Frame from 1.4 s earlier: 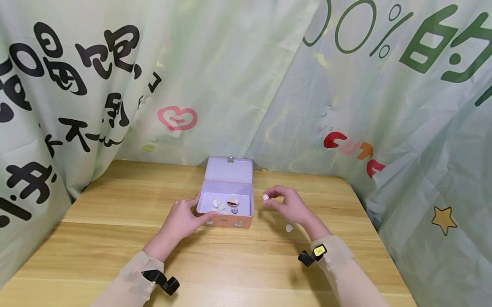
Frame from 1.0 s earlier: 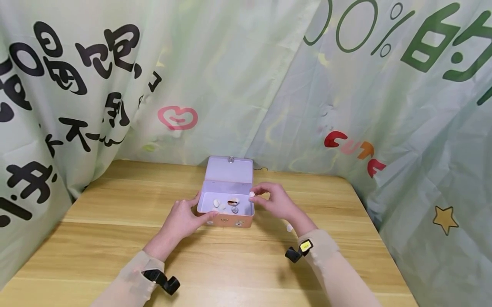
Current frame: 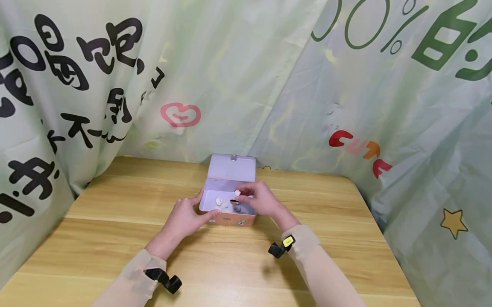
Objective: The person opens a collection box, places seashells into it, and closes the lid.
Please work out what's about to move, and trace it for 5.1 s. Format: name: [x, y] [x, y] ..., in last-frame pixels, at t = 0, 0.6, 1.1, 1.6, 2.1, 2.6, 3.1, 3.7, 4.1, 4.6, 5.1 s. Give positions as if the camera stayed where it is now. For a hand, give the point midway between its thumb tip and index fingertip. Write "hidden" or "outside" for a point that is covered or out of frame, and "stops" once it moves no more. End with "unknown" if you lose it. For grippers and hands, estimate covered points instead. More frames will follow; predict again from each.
small white seashell: [237, 194] [231, 208] stops
small white seashell: [293, 228] [293, 228] [293, 228] [293, 228] [293, 228] [294, 229] [295, 228] [293, 224] [290, 214] [275, 197] [252, 190]
right hand: [241, 196] [242, 195] [263, 198] [287, 210] [294, 223] [297, 231] [298, 230] [298, 227] [293, 218] [278, 200] [255, 193]

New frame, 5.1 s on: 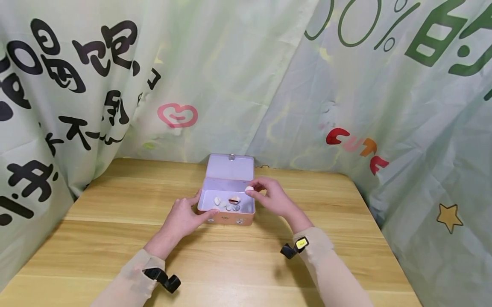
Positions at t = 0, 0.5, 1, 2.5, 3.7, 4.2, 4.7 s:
small white seashell: [249, 189] [233, 189] [233, 192] [228, 206] stops
left hand: [214, 201] [214, 201] [214, 201] [211, 179] [214, 166] [215, 158] [214, 157]
right hand: [252, 192] [237, 193] [236, 195] [249, 179] [258, 171] [260, 164] [262, 165]

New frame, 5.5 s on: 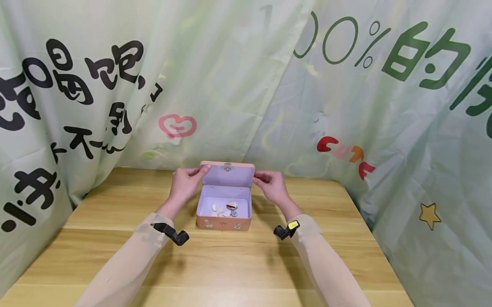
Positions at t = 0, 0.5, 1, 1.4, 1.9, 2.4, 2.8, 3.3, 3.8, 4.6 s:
pink tin box with hinged lid: [225, 198] [225, 200] [225, 203] stops
left hand: [212, 168] [213, 173] [213, 178] [211, 182] [210, 182] [209, 183] [209, 185] [210, 186] [209, 193] [209, 205]
right hand: [258, 177] [258, 181] [258, 186] [257, 190] [258, 192] [249, 202] [235, 202] [231, 201] [230, 209] [229, 226]

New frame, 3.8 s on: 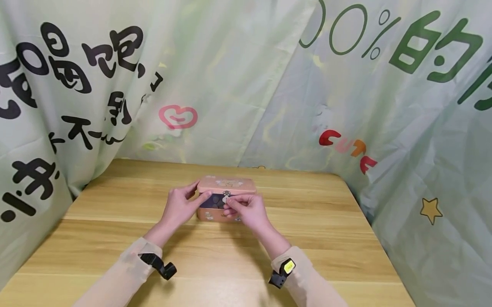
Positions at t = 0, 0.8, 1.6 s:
left hand: [211, 186] [211, 198] unknown
right hand: [231, 202] [230, 219] unknown

